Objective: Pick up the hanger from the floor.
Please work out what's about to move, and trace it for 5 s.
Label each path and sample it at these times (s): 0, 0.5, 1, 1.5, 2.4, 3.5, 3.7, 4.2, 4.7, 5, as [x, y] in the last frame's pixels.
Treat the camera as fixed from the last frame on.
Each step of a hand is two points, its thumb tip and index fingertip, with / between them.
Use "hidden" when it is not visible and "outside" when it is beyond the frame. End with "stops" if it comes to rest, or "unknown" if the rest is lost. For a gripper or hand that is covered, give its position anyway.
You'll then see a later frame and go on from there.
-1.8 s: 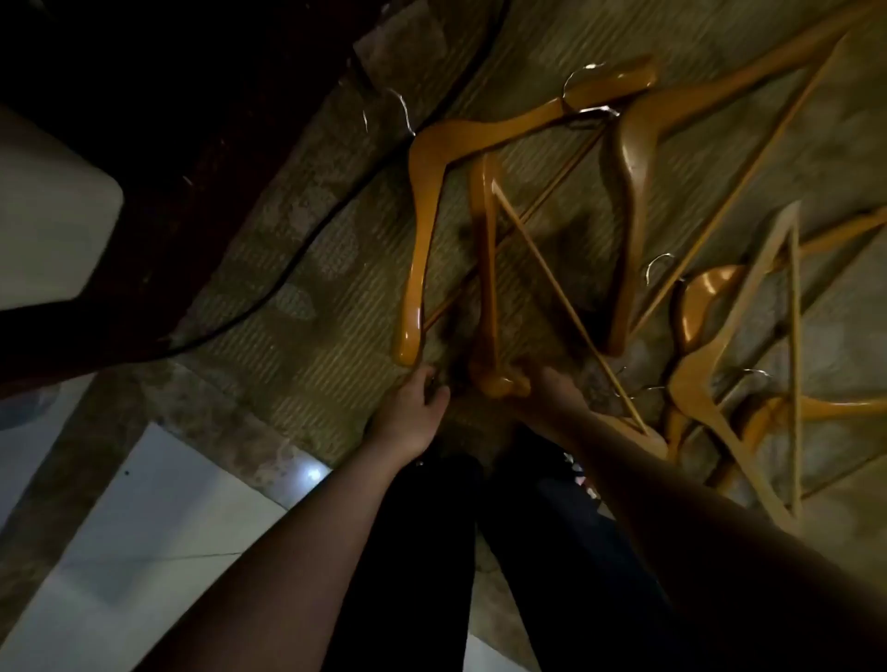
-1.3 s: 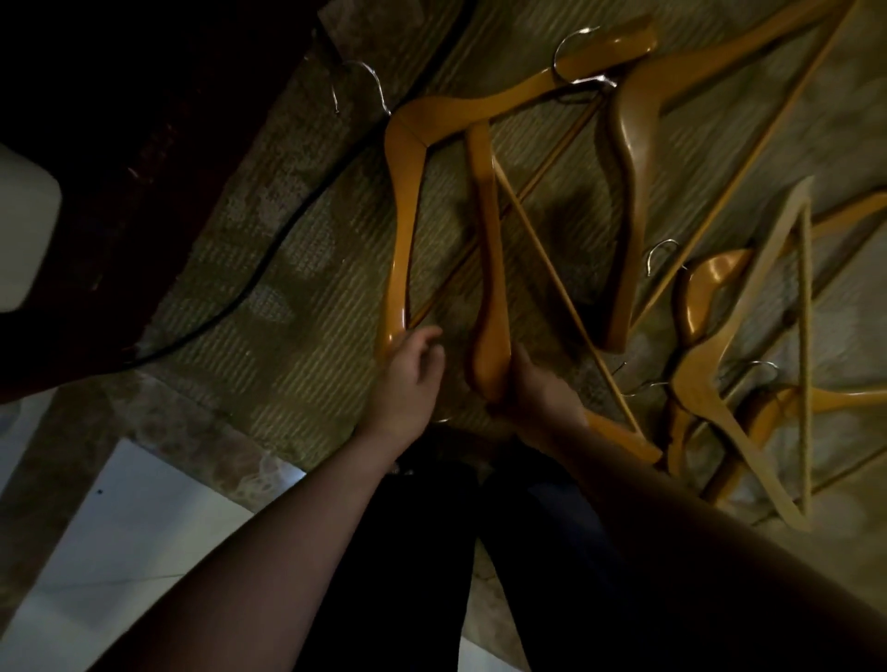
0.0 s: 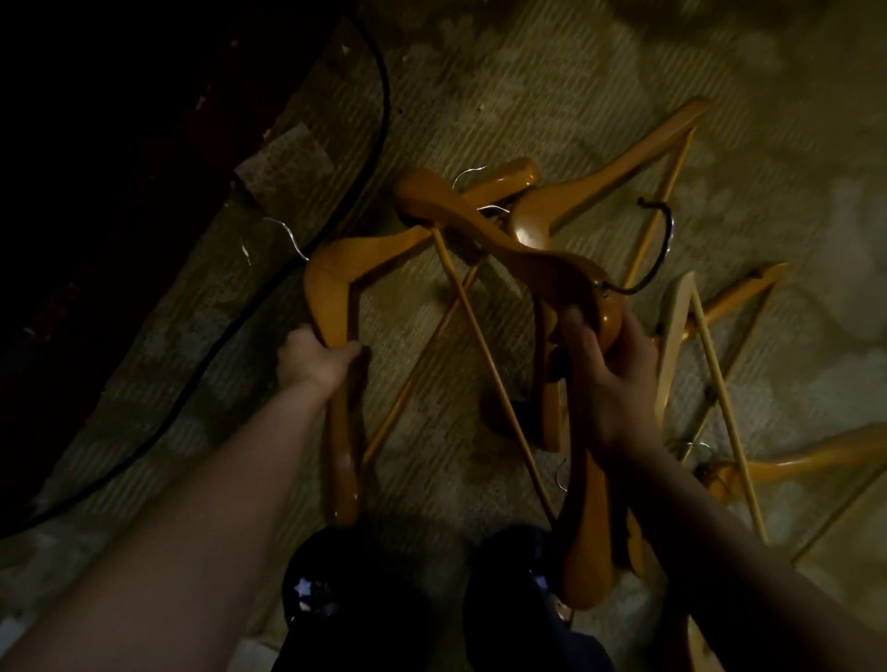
glossy wooden hanger with dark hook: [585, 295] [813, 347] hidden hidden hidden hidden hidden hidden hidden hidden
glossy wide-shouldered wooden hanger: [333, 270] [281, 299] hidden hidden hidden hidden hidden hidden hidden hidden
left hand: [358, 341]/[342, 338] [352, 431]/[351, 422] unknown
right hand: [564, 313]/[559, 307] [772, 375]/[717, 329] unknown

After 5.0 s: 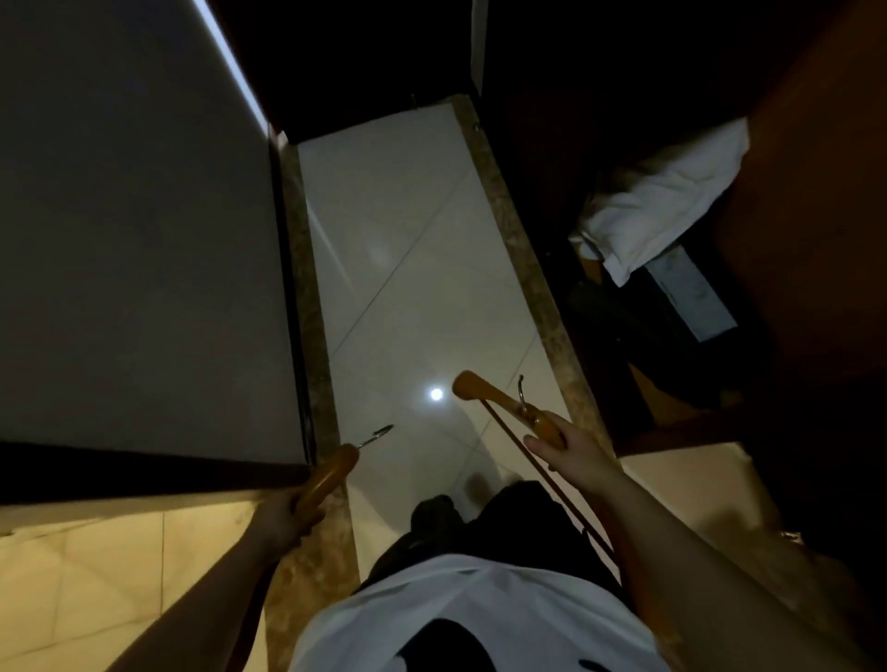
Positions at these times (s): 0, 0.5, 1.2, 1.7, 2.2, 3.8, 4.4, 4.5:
glossy wooden hanger with dark hook: [543, 425] [609, 310] [773, 181] outside outside hidden hidden hidden
glossy wide-shouldered wooden hanger: [331, 472] [432, 295] [648, 105] [794, 24] outside outside outside outside
left hand: [320, 511]/[319, 509] [422, 320]/[412, 323] [615, 119]/[608, 120] outside outside unknown
right hand: [524, 439]/[522, 423] [598, 310]/[598, 310] [753, 181]/[767, 176] outside outside unknown

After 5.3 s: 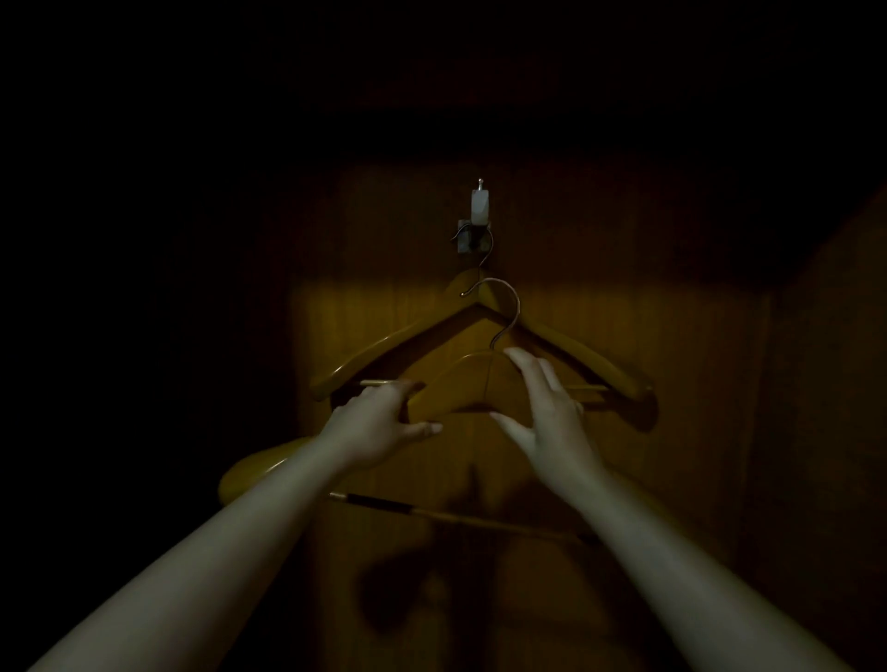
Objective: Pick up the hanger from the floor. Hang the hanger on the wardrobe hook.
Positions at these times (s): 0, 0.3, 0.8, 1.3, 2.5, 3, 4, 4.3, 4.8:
glossy wide-shouldered wooden hanger: [481, 380] [508, 305] [469, 274] [465, 295] [481, 377] hidden hidden hidden hidden
left hand: [438, 425]/[430, 379] [460, 344]/[460, 279] [454, 315]/[429, 259] [447, 341]/[422, 286] outside outside unknown
right hand: [490, 413]/[500, 345] [526, 336]/[536, 269] [491, 288]/[493, 240] [488, 311]/[491, 269] outside unknown

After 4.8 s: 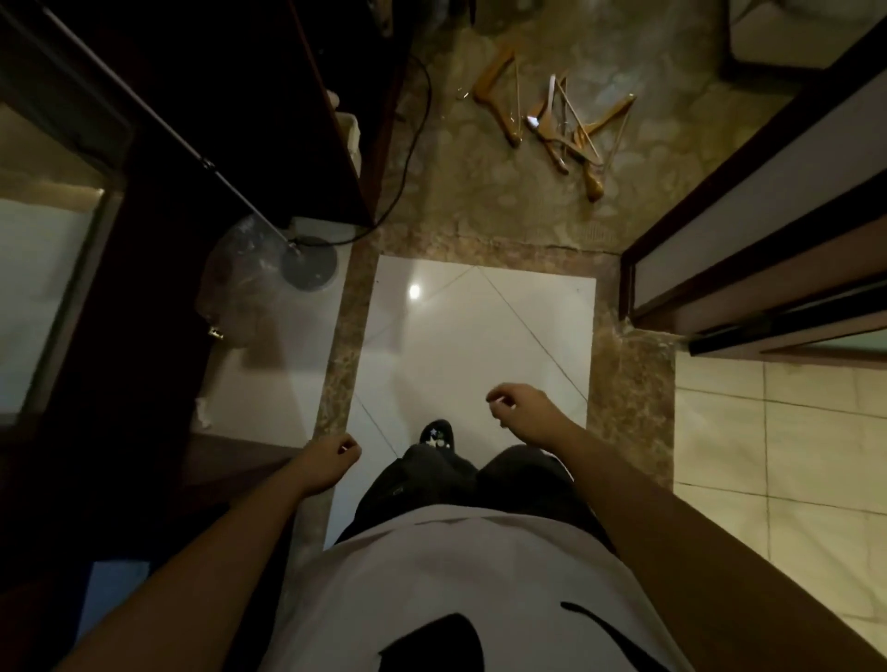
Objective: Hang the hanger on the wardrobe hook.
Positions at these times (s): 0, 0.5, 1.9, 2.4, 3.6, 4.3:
pale slim wooden hanger: [545, 129] [545, 129] [545, 129] [545, 129] [545, 123] [536, 76]
left hand: [358, 449]/[357, 461] [442, 281]/[440, 291] outside [551, 22]/[550, 33] [511, 123]/[495, 118] [495, 101]/[483, 109]
right hand: [493, 403]/[486, 400] [608, 275]/[597, 277] outside [579, 30]/[576, 40] [543, 132]/[556, 109] [530, 82]/[543, 67]

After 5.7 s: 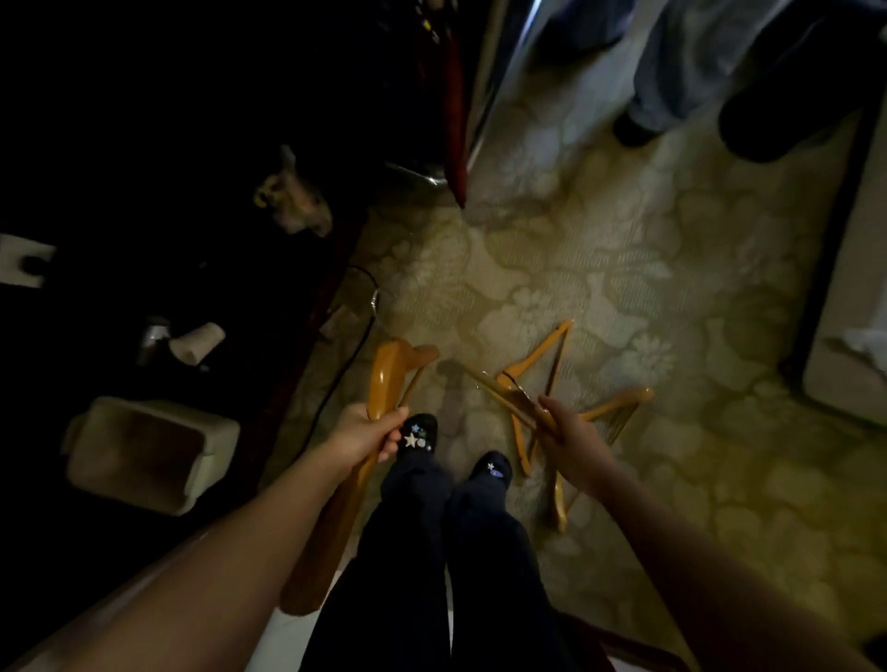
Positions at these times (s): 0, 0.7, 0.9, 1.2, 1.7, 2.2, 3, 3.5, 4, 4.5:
brown wooden hanger: [391, 364] [103, 584] outside outside outside outside outside outside outside outside
pale slim wooden hanger: [524, 405] [385, 442] [341, 446] [331, 476] outside outside outside outside outside outside
left hand: [407, 411]/[400, 427] [237, 568]/[224, 608] [230, 617]/[232, 658] outside outside outside outside outside outside outside
right hand: [539, 430]/[532, 399] [407, 445]/[417, 476] [362, 450]/[381, 464] [343, 473]/[376, 478] [351, 659]/[372, 666] outside outside outside outside outside

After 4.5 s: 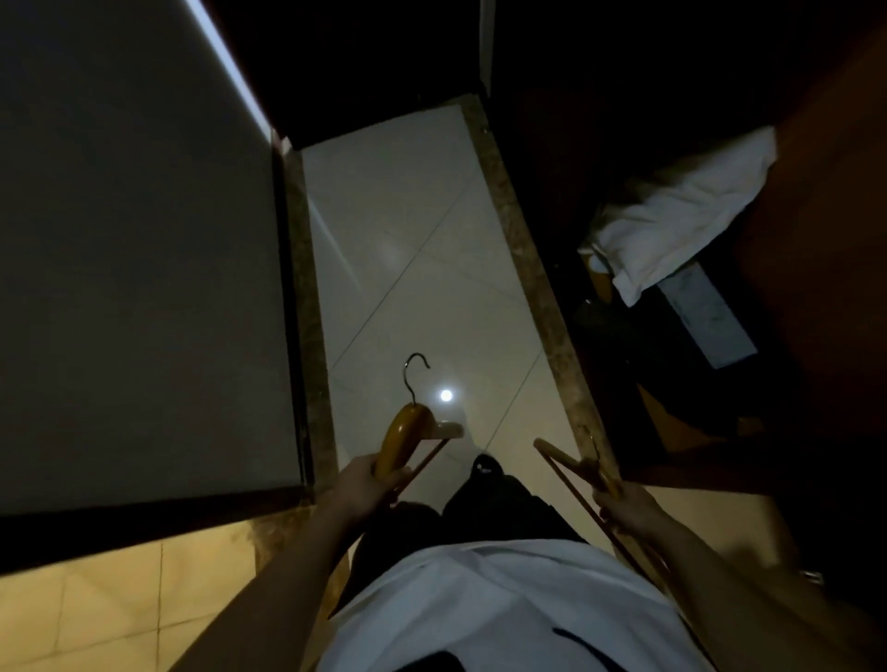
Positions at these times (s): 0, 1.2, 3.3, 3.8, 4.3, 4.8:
brown wooden hanger: [406, 431] [556, 143] hidden hidden hidden outside
pale slim wooden hanger: [596, 471] [681, 119] hidden hidden hidden hidden
left hand: [409, 466]/[403, 473] [529, 132]/[539, 127] unknown
right hand: [593, 493]/[595, 495] [668, 176]/[659, 186] unknown

